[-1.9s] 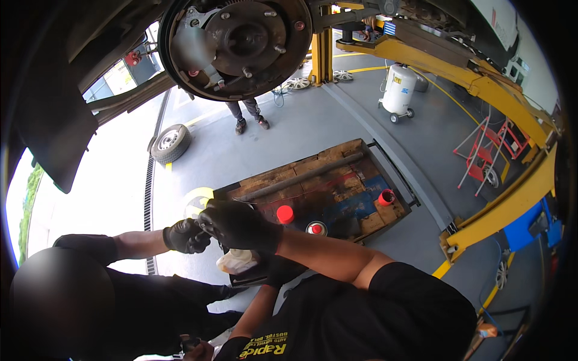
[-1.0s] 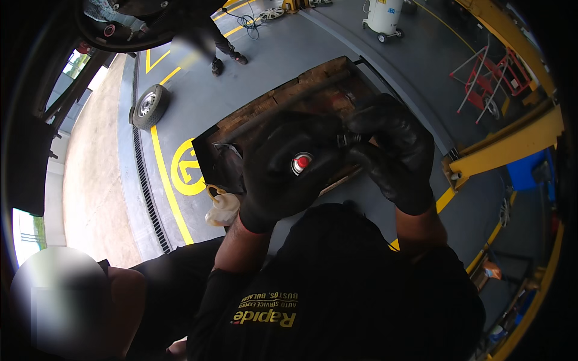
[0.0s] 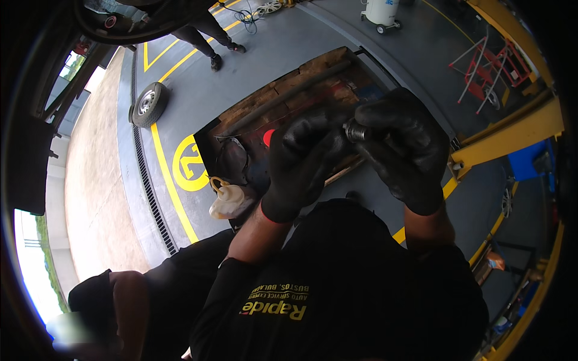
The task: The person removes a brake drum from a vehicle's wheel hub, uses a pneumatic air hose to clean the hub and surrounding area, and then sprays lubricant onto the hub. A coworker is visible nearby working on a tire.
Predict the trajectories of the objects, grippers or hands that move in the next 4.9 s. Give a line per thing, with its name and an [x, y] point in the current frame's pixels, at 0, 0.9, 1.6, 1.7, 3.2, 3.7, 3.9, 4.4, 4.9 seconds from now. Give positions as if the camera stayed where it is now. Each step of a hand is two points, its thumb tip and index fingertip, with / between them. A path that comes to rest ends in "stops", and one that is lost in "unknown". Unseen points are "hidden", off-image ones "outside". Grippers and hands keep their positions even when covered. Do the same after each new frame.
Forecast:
Würth brake cleaner spray can: [309, 158] [309, 158] [309, 158] [309, 158] [309, 158] [309, 158] [309, 167] [357, 116] [472, 119]
small grooved metal piston: [356, 133] [361, 133] [341, 110] [340, 110] hidden [231, 185] [239, 208] hidden hidden
left hand: [331, 144]/[336, 120] [335, 143]/[343, 120] [316, 129]/[342, 120] [315, 128]/[341, 118] [275, 138]/[281, 134] [230, 198]/[237, 192] [227, 219]/[233, 210] [217, 214]/[226, 219] [311, 186]/[297, 179]
right hand: [357, 141]/[361, 111] [356, 149]/[361, 113] [342, 135]/[362, 114] [342, 134]/[362, 113] [336, 157]/[338, 145] [358, 168]/[356, 137] [322, 182]/[317, 146] [380, 103]/[381, 80] [508, 111]/[503, 95]

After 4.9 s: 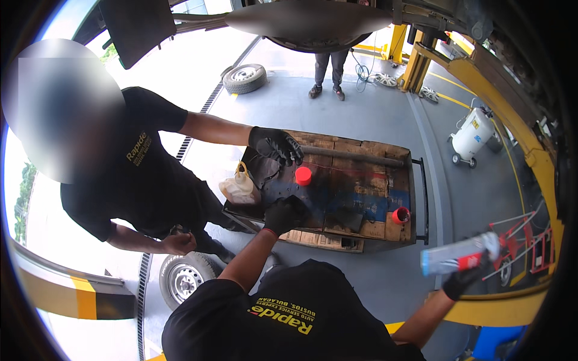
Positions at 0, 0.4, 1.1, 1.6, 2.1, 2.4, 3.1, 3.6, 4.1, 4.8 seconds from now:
Würth brake cleaner spray can: [461, 255] [469, 265] [312, 194] [304, 181] [304, 182] [303, 178] [311, 111] [306, 12] [312, 12] [252, 36]
black rag: [294, 209] [289, 198] [285, 188] [282, 193] [283, 197] [284, 199] [293, 134] [300, 66] [300, 62] [291, 57]
left hand: [305, 216]/[299, 205] [288, 197]/[296, 199] [264, 183]/[288, 168] [268, 184]/[285, 177] [269, 188]/[286, 175] [270, 192]/[287, 178] [272, 128]/[288, 119] [297, 57]/[300, 53] [305, 59]/[300, 55] [299, 53]/[288, 38]
right hand: [493, 257]/[498, 244] [492, 259]/[508, 252] [305, 186]/[313, 154] [296, 166]/[298, 135] [295, 165]/[297, 133] [294, 166]/[300, 133] [305, 99]/[307, 58] outside outside [244, 23]/outside

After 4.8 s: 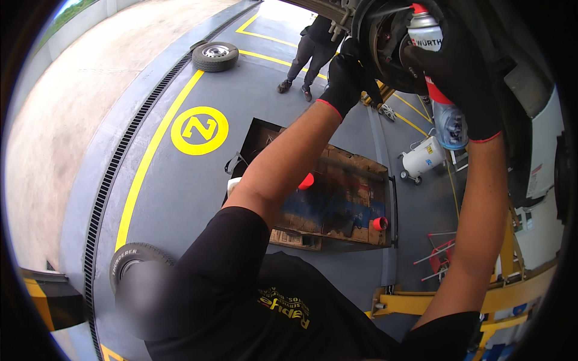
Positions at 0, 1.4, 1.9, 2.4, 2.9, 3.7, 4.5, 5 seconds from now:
Würth brake cleaner spray can: [439, 83] [394, 121] [401, 143] [471, 114] [507, 117] [503, 129] [509, 133] [499, 135]
black rag: [365, 74] [370, 81] [372, 88] [377, 89] [377, 94] [380, 95] [388, 101] [388, 100]
left hand: [378, 76]/[367, 50] [359, 55]/[377, 59] [363, 65]/[380, 73] [385, 78]/[384, 67] [390, 90]/[383, 78] [386, 87]/[382, 79] [392, 93]/[394, 86] [392, 98]/[390, 85]
right hand: [420, 47]/[427, 1] [387, 117]/[380, 70] [393, 128]/[401, 87] [459, 77]/[489, 44] [502, 77]/[525, 53] [506, 73]/[524, 59] [515, 80]/[532, 64] [513, 87]/[528, 73]

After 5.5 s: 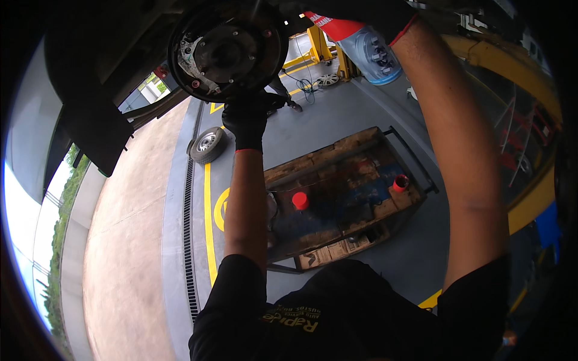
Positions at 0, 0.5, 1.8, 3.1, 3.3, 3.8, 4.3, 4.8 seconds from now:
Würth brake cleaner spray can: [354, 38] [368, 70] [301, 139] [180, 132] [210, 153] [168, 126] [173, 139] [269, 45]
black rag: [266, 101] [262, 103] [248, 111] [231, 110] [240, 109] [235, 113] [238, 109] [244, 114]
left hand: [273, 100]/[261, 94] [276, 105]/[261, 98] [246, 104]/[238, 100] [214, 99]/[222, 92] [229, 100]/[233, 94] [225, 99]/[226, 94] [234, 100]/[232, 99] [235, 107]/[233, 102]
right hand: outside [329, 42]/[332, 0] [285, 126]/[285, 86] [174, 114]/[141, 94] [212, 136]/[176, 120] [167, 116]/[133, 102] [168, 121]/[133, 106] [241, 31]/outside

